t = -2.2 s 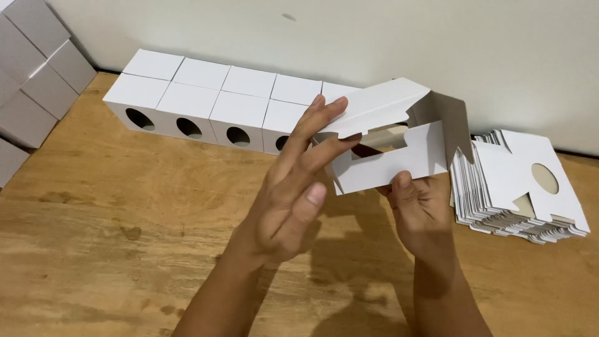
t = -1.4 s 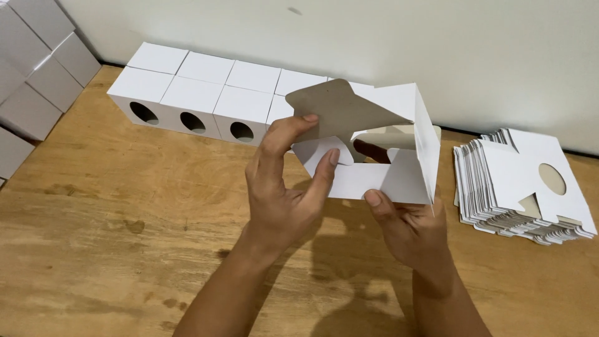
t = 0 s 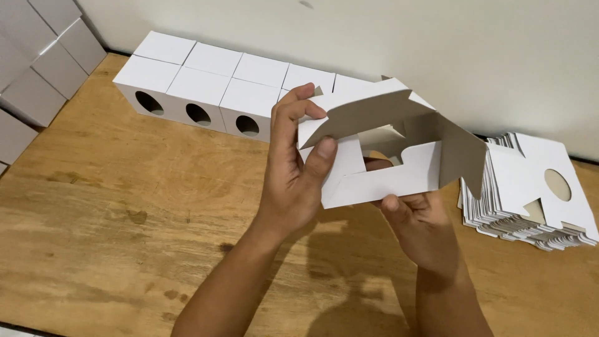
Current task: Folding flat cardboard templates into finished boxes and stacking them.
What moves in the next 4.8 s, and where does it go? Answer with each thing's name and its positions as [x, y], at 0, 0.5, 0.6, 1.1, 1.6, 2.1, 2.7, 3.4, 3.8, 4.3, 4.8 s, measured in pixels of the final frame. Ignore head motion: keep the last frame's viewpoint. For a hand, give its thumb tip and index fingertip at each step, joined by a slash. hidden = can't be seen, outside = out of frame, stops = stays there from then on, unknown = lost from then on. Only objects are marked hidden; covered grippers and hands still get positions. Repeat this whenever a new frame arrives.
white cardboard box with round window: [379, 143] [390, 169] [385, 169] [385, 170] [423, 178] [389, 230] [359, 229] [362, 232] stops
left hand: [328, 139]/[325, 113] [372, 168]/[358, 142] [376, 173]/[360, 144] [390, 183]/[365, 133] [442, 230]/[413, 175] [387, 276]/[369, 243] [349, 270]/[339, 257] [348, 276]/[333, 266] [359, 287]/[345, 276] [358, 284]/[342, 274] [358, 282]/[342, 274]
right hand: [388, 195]/[364, 168] [463, 210]/[464, 165] [434, 203]/[461, 163] [415, 175]/[430, 160] [453, 191]/[452, 174] [396, 278]/[408, 258] [390, 331]/[393, 253] [404, 298]/[390, 270] [379, 280]/[387, 266] [378, 276]/[394, 271] [375, 279]/[394, 272]

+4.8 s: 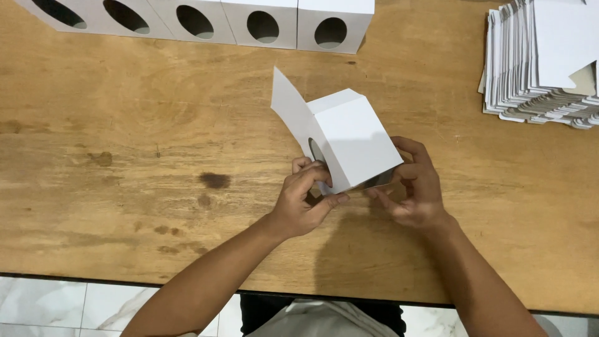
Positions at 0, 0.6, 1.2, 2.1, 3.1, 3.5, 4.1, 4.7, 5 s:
white cardboard box with round window: [351, 145] [350, 142] [356, 145] [364, 147] [359, 159] [353, 162] [361, 168] [359, 162] [368, 161]
left hand: [349, 197]/[330, 190] [346, 193]/[331, 185] [351, 197]/[335, 189] [330, 187]/[337, 168] [350, 204]/[342, 178] [345, 208]/[337, 180] [344, 206]/[342, 179] [343, 205]/[341, 173] [345, 200]/[345, 177]
right hand: [370, 190]/[392, 180] [365, 183]/[404, 157] [376, 191]/[396, 141] [383, 182]/[417, 157] [363, 205]/[366, 192] [367, 200]/[360, 197] [368, 204]/[376, 198] [373, 205]/[367, 177] [363, 196]/[368, 180]

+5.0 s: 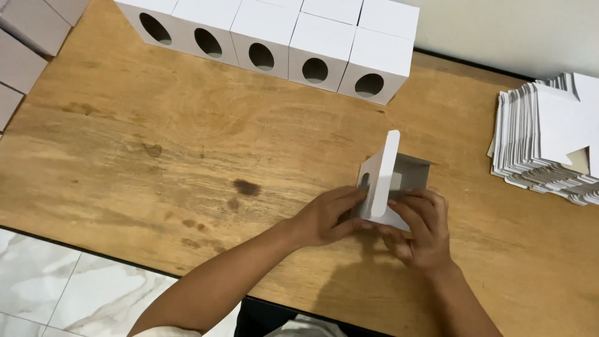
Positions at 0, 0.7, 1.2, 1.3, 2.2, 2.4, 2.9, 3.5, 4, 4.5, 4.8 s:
white cardboard box with round window: [393, 190] [393, 204] [369, 206] [368, 205] [373, 181] [375, 181] [378, 185] [372, 184] [374, 183] stops
left hand: [368, 221]/[371, 200] [363, 209]/[372, 197] [333, 182]/[350, 175] [333, 177]/[350, 169] [374, 220]/[371, 222] [373, 216]/[369, 218] [364, 217]/[368, 223] [380, 229]/[366, 216] [376, 216]/[370, 209] [378, 219]/[370, 206] [364, 219]/[365, 196]
right hand: [384, 221]/[391, 206] [429, 219]/[433, 193] [385, 252]/[385, 219] [388, 249]/[386, 222] [393, 215]/[405, 226] [418, 215]/[404, 211] [399, 221]/[394, 217] [392, 222]/[390, 222] [389, 224]/[388, 226] [419, 226]/[421, 224] [416, 221]/[433, 216]

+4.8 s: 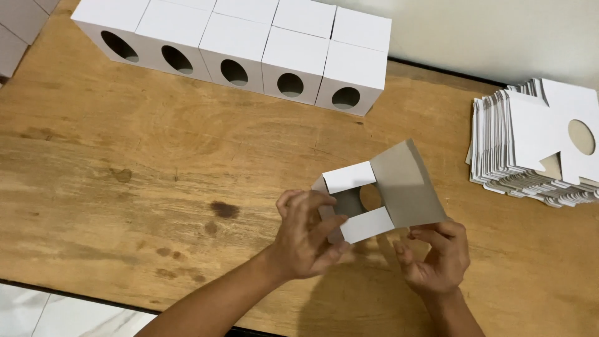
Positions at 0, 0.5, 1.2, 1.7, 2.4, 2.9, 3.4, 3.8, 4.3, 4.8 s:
white cardboard box with round window: [358, 201] [365, 212] [365, 223] [366, 219] [364, 217] [364, 217] [363, 219] [362, 218] [365, 210] [357, 201]
left hand: [345, 242]/[345, 218] [339, 218]/[329, 187] [343, 269]/[353, 211] [344, 240]/[355, 223] [352, 254]/[349, 203] [351, 263]/[350, 210] [345, 259]/[356, 217] [341, 249]/[359, 223] [329, 222]/[327, 202] [340, 227]/[331, 191]
right hand: [399, 238]/[416, 232] [382, 245]/[416, 209] [378, 259]/[376, 234] [369, 251]/[366, 232] [379, 245]/[378, 232] [377, 252]/[366, 241] [376, 253]/[367, 245] [369, 249]/[361, 243] [415, 221]/[393, 218] [379, 226]/[382, 217]

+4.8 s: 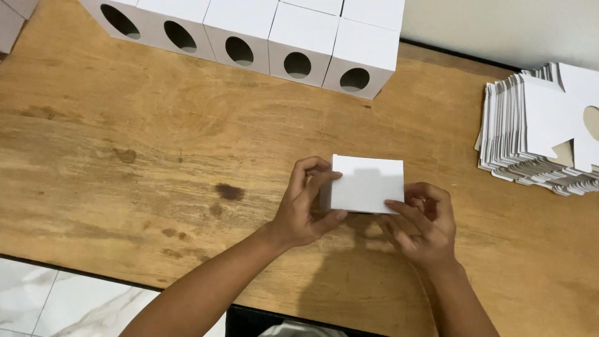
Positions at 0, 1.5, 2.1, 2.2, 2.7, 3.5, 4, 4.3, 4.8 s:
white cardboard box with round window: [365, 186] [309, 126] [234, 99] [230, 92] [233, 74] [235, 69] stops
left hand: [348, 212]/[340, 176] [285, 151]/[269, 125] [211, 117]/[183, 96] [209, 123]/[180, 97] [219, 117]/[185, 80] [227, 119]/[193, 83] [220, 122]/[174, 78] [221, 123]/[216, 128] [375, 236]/[379, 227]
right hand: [386, 212]/[390, 203] [325, 165]/[325, 136] [254, 144]/[246, 100] [250, 137]/[246, 90] [250, 111]/[246, 68] [250, 100]/[255, 61] [250, 109]/[278, 59] [301, 174]/[314, 127] [367, 238]/[377, 235]

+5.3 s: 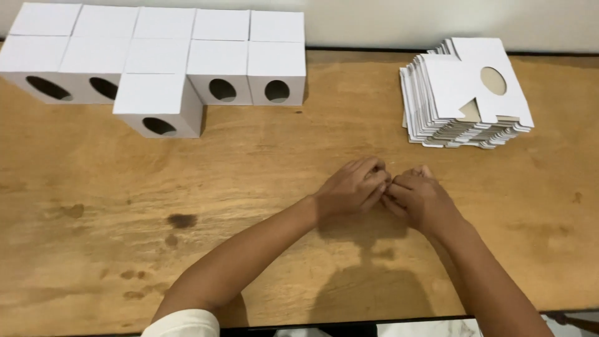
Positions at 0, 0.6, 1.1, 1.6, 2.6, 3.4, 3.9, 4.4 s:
white cardboard box template with round window: [475, 81] [475, 81] [470, 82] [428, 96] [321, 169] [309, 192] [327, 189] [322, 176]
left hand: [385, 186]/[382, 180] [434, 150]/[439, 111] [433, 155]/[436, 117] [381, 101]/[383, 99] [285, 192]/[290, 163] [262, 196]/[254, 151] [302, 231]/[268, 159] [315, 229]/[261, 160]
right hand: [385, 196]/[395, 198] [449, 146]/[463, 127] [441, 147]/[467, 120] [432, 160]/[459, 134] [337, 185]/[354, 142] [336, 263]/[318, 178] [340, 230]/[334, 187] [345, 209]/[351, 192]

